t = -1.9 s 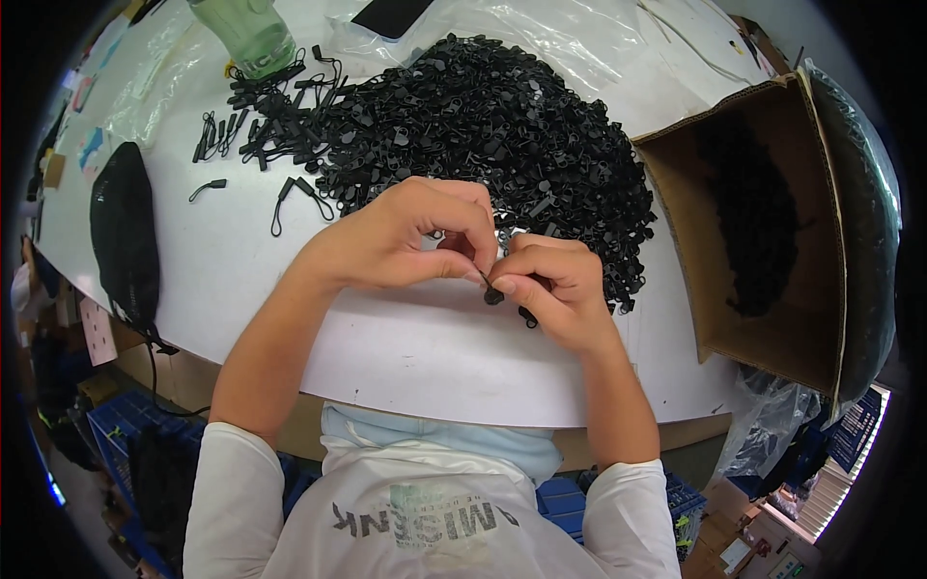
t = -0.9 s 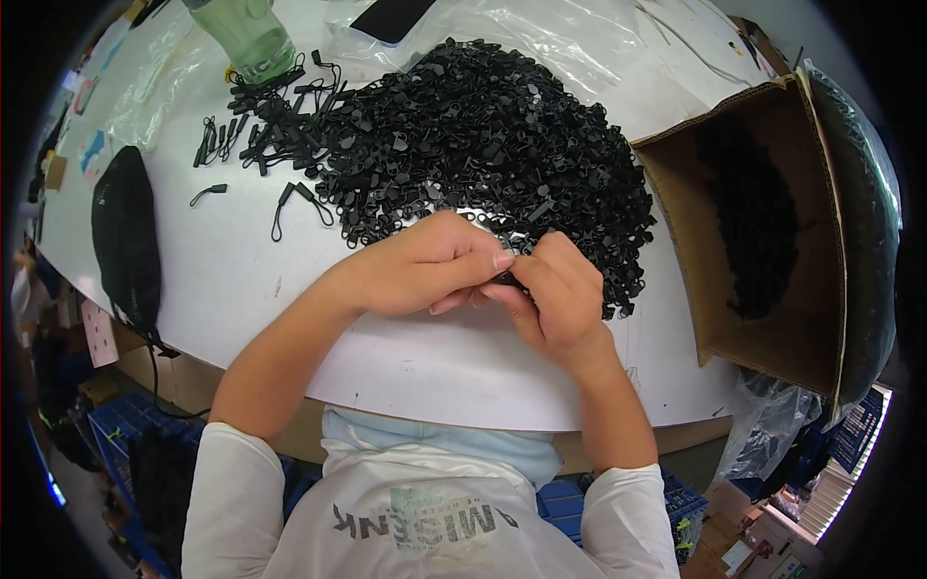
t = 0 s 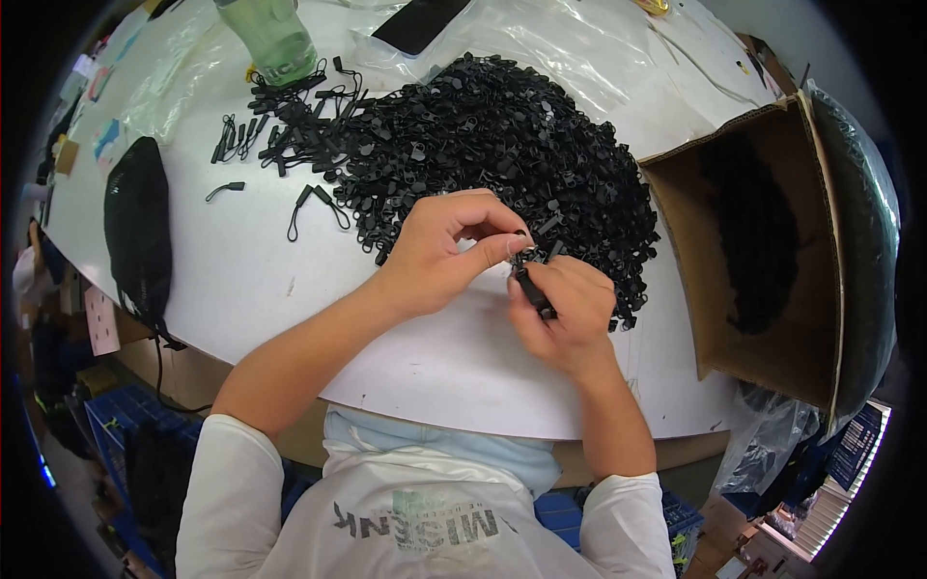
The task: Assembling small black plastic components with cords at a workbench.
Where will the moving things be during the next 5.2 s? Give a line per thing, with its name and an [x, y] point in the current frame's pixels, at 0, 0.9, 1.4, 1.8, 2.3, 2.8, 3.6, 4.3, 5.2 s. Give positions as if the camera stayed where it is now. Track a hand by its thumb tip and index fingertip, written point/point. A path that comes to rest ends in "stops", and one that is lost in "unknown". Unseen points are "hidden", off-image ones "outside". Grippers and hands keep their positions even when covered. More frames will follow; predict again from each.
black zipper pull with cord: [533, 289] [522, 261] [518, 268] [514, 293] hidden hidden hidden hidden hidden
left hand: [516, 246]/[522, 236] [504, 249]/[516, 231] [510, 255]/[513, 246] [501, 276]/[483, 267] [460, 273]/[434, 227] [432, 243]/[437, 231] [475, 253]/[476, 242] [496, 252]/[486, 248] [506, 247]/[490, 244]
right hand: [509, 285]/[522, 276] [518, 276]/[527, 269] [512, 287]/[521, 296] [504, 293]/[515, 287] [753, 238]/[754, 220] [528, 250]/[535, 230] [550, 277]/[555, 259] [536, 271]/[531, 284] [532, 280]/[539, 282]

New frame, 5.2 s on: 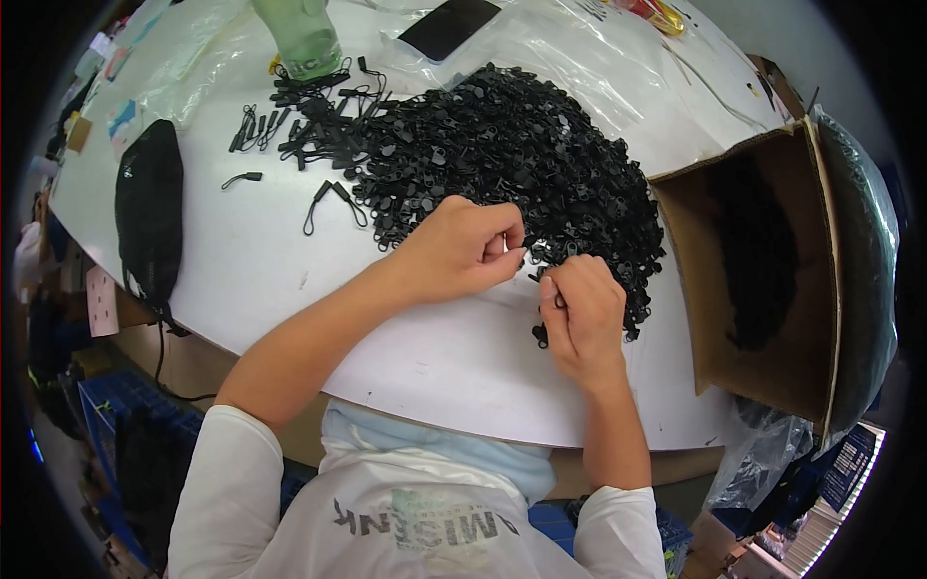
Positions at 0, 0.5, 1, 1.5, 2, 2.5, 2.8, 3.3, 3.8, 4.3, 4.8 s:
black zipper pull with cord: [552, 289] [558, 291] [546, 298] [535, 295] [548, 293] [550, 309] [555, 300] [553, 287] [559, 311] [546, 270] [543, 297]
left hand: [519, 254]/[504, 251] [517, 255]/[502, 251] [515, 247]/[500, 247] [523, 267]/[509, 266] [542, 265]/[521, 272] [544, 260]/[553, 260] [530, 264]/[546, 257] [522, 280]/[547, 266] [542, 302]/[547, 287] [527, 252]/[521, 249] [534, 271]/[516, 273]
right hand: [542, 287]/[549, 290] [540, 281]/[548, 278] [530, 285]/[538, 279] [530, 289]/[530, 281] [532, 285]/[547, 284] [532, 301]/[544, 294] [538, 294]/[545, 286] [546, 286]/[549, 281] [533, 302]/[550, 307] [538, 275]/[541, 294] [523, 293]/[532, 299]

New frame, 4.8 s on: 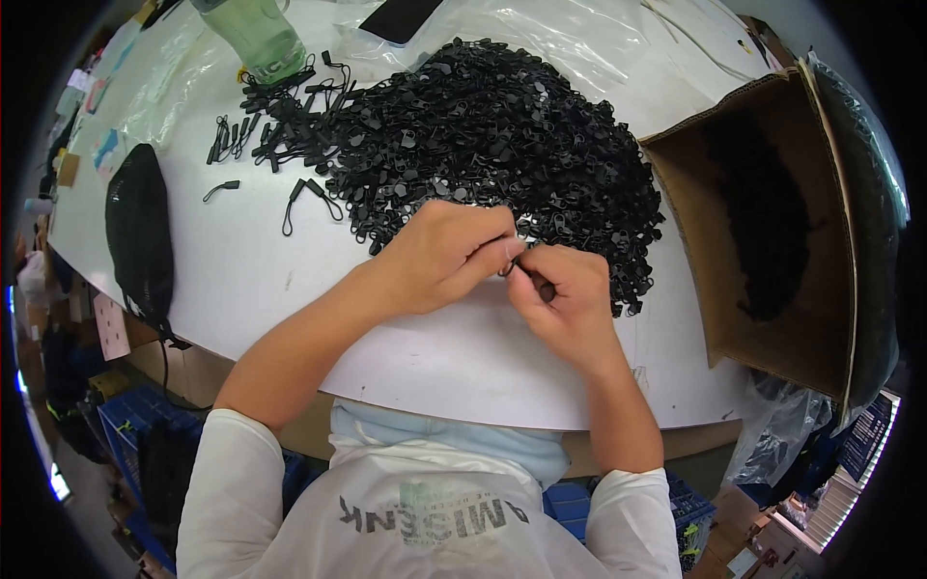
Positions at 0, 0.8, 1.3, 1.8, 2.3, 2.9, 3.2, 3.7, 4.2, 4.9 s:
black zipper pull with cord: hidden hidden hidden hidden hidden hidden hidden [561, 241] [522, 245] [527, 260]
left hand: [517, 248]/[498, 252] [477, 210]/[460, 224] [494, 217]/[475, 225] [501, 347]/[493, 319] [469, 253]/[465, 226] [452, 282]/[443, 264] [458, 268]/[455, 264] [489, 247]/[490, 239] [489, 229]/[482, 228] [514, 240]/[490, 245]
right hand: [508, 273]/[519, 278] [798, 264]/[770, 247] [570, 303]/[626, 250] [521, 208]/[559, 176] [502, 257]/[517, 261] [579, 214]/[573, 204] [554, 227]/[561, 221] [543, 231]/[552, 229] [522, 249]/[523, 229] [500, 259]/[512, 239]

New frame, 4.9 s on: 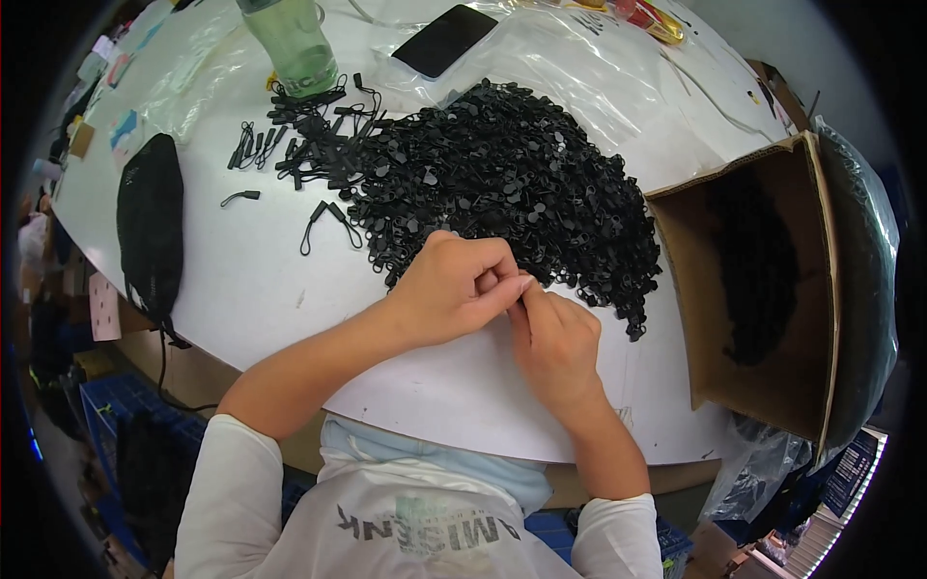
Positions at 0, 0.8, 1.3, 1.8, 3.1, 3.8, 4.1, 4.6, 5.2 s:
black zipper pull with cord: [533, 304] [536, 320] [546, 317] [545, 309] [524, 303] [529, 301] [534, 310] [558, 315] [560, 330]
left hand: [523, 285]/[501, 287] [528, 295]/[538, 281] [534, 298]/[548, 283] [520, 293]/[528, 278] [507, 285]/[512, 276] [507, 307]/[520, 299] [523, 301]/[523, 289] [542, 295]/[511, 296] [544, 295]/[508, 298]
right hand: [508, 300]/[521, 283] [523, 311]/[535, 295] [524, 309]/[537, 299] [526, 303]/[537, 293] [515, 309]/[529, 312] [515, 312]/[519, 328] [523, 313]/[533, 318] [544, 313]/[551, 315] [550, 349]/[570, 342]

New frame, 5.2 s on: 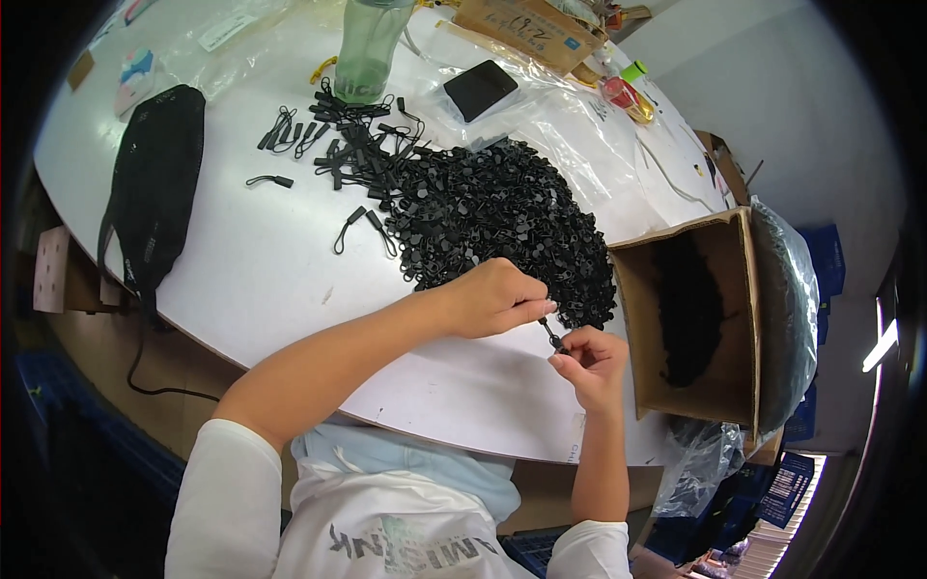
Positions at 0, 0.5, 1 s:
left hand: [549, 312]/[516, 314] [547, 325]/[513, 320] [550, 331]/[514, 316]
right hand: [547, 356]/[559, 351] [552, 371]/[564, 364] [681, 333]/[672, 324]

